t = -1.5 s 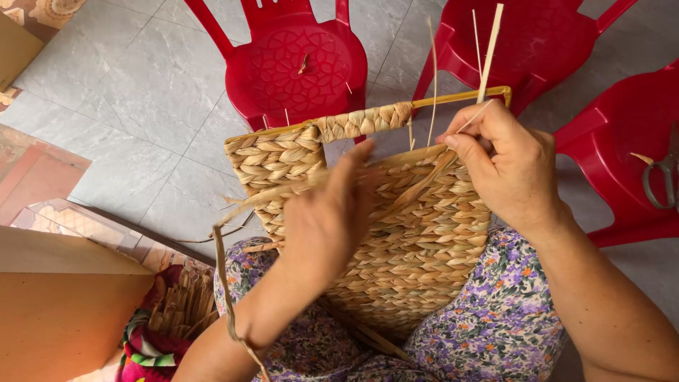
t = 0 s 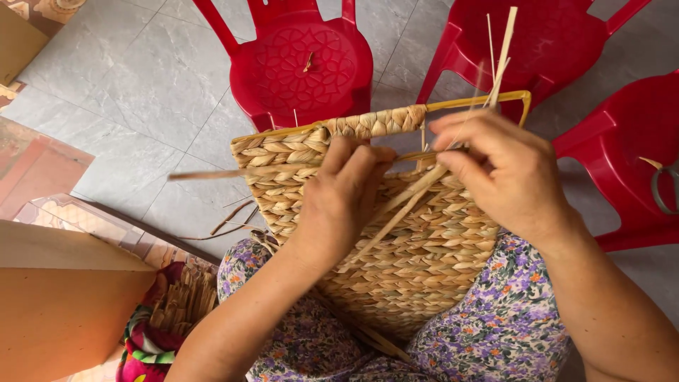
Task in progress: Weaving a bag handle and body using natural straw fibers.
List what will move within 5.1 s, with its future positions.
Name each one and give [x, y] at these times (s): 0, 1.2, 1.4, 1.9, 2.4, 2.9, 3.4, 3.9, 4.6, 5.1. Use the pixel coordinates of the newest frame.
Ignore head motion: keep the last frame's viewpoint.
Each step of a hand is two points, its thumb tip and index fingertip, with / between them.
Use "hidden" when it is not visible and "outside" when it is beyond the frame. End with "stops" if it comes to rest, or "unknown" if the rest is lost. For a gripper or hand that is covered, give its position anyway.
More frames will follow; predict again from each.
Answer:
left hand: [382, 168]/[385, 146] [413, 194]/[406, 187] [395, 160]/[398, 142] [415, 138]/[432, 141] [400, 132]/[412, 129] [394, 152]/[397, 151] [374, 164]/[385, 168] [345, 186]/[354, 182] [136, 149]/[168, 137] [373, 203]/[341, 161]
right hand: [441, 149]/[442, 142] [444, 135]/[456, 134] [435, 145]/[436, 134] [463, 124]/[477, 103] [439, 126]/[448, 121] [482, 97]/[482, 112] [583, 71]/[559, 67] [568, 83]/[539, 81] [496, 98]/[488, 108] [464, 134]/[457, 137]

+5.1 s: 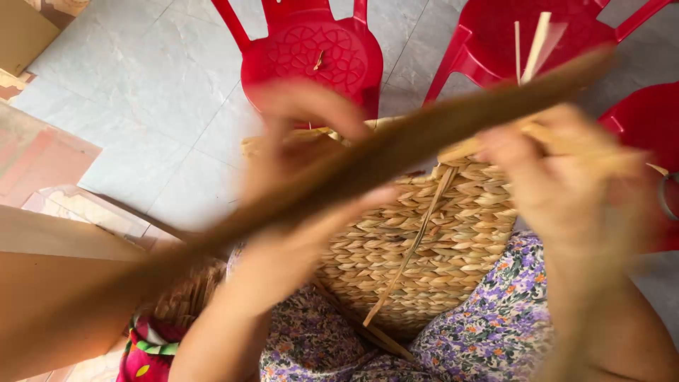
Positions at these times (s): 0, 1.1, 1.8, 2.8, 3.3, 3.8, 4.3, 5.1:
left hand: [395, 200]/[363, 158] [420, 158]/[420, 148] [436, 158]/[438, 146] [449, 178]/[452, 167] [446, 160]/[461, 141] [441, 152]/[463, 139] [465, 146]/[452, 139] [464, 161]/[477, 140]

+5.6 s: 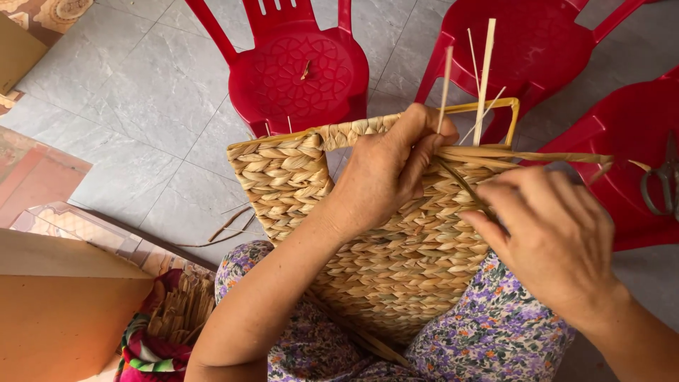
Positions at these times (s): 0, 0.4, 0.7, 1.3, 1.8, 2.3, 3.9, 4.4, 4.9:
wide flat straw strand: hidden hidden hidden hidden hidden hidden [550, 180] [435, 273] [186, 365]
left hand: [441, 144]/[442, 137] [458, 156]/[443, 151] [455, 142]/[448, 132] [458, 130]/[454, 127] [191, 302]/[186, 297] [206, 329]/[205, 331] [400, 225]/[414, 186] [287, 245]/[306, 232] [184, 362]/[190, 356]
right hand: [477, 214]/[495, 188] [494, 172]/[492, 153] [476, 152]/[485, 142] [506, 147]/[515, 146] [506, 141]/[509, 148] [507, 143]/[508, 150] unknown

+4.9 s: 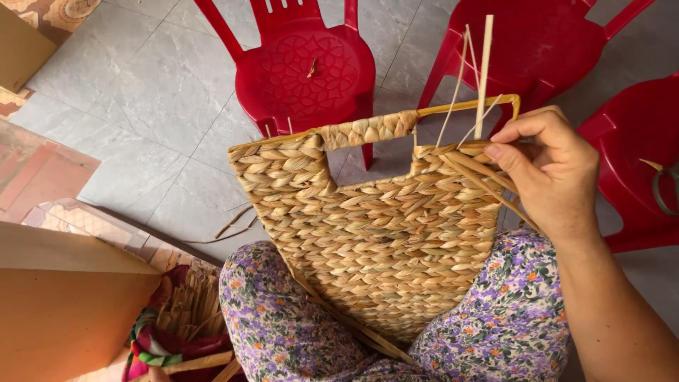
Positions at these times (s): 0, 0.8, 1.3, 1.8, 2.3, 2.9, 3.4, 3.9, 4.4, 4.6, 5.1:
wide flat straw strand: [193, 364] [176, 361] stops
long golden straw strand: hidden hidden hidden hidden hidden [254, 252] [605, 96] hidden hidden hidden hidden
left hand: [192, 359]/[197, 353] [200, 292]/[198, 289] [216, 280]/[218, 279] [211, 294]/[210, 295] [210, 279]/[202, 281] [408, 167]/[408, 160] [456, 163]/[449, 136] [456, 162]/[456, 156] [452, 170]/[456, 158] [454, 144]/[445, 136] [485, 148]/[467, 140]
right hand: [490, 144]/[501, 141] [494, 142]/[505, 141] [493, 142]/[508, 141] [492, 143]/[504, 141] [492, 144]/[505, 142] [510, 156]/[528, 142] [634, 133]/[635, 122] [521, 172]/[518, 150] [468, 155]/[476, 138] [480, 180]/[500, 159] [552, 179]/[538, 168]

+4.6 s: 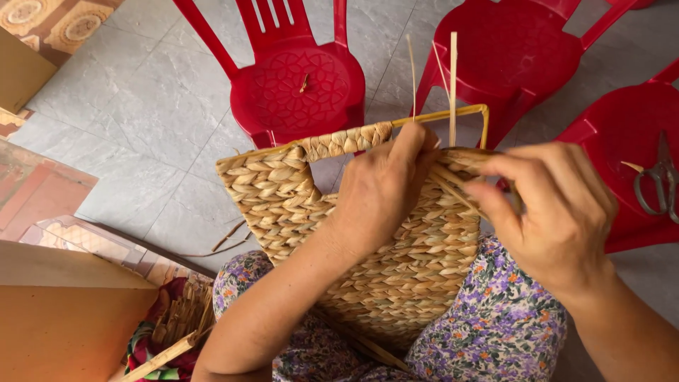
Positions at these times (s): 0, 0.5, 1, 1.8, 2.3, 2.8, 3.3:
left hand: [431, 152]/[421, 144] [461, 155]/[444, 148] [448, 151]/[438, 142] [461, 156]/[464, 148] [455, 170]/[445, 119] [477, 161]/[464, 142] [467, 174]/[450, 163]
right hand: [455, 185]/[472, 165] [516, 182]/[502, 172] [485, 156]/[482, 152] [483, 152]/[497, 145] [608, 180]/[592, 195] [528, 148]/[526, 132] [472, 130]/[466, 123]

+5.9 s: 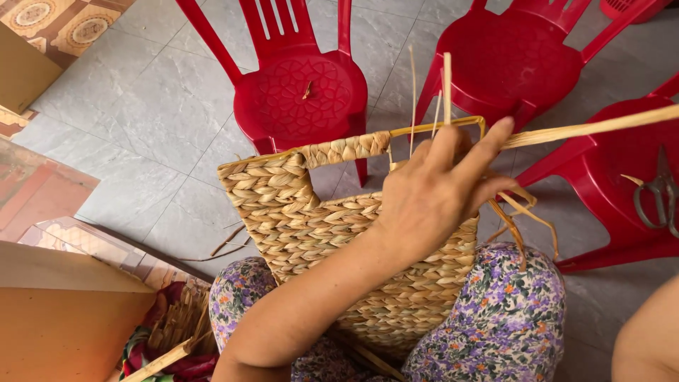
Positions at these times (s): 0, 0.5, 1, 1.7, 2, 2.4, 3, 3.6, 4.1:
long golden straw strand: [594, 127] [601, 158] [550, 289] [559, 291] [567, 287] [578, 264] [550, 279] [565, 271] [570, 263]
left hand: [510, 180]/[500, 131] [477, 146]/[474, 129] [474, 150]/[479, 131] [451, 141]/[441, 134] [451, 139]/[437, 134] [453, 185]/[450, 160] [417, 334]/[455, 334] [435, 158]/[422, 147] [461, 174]/[449, 165]

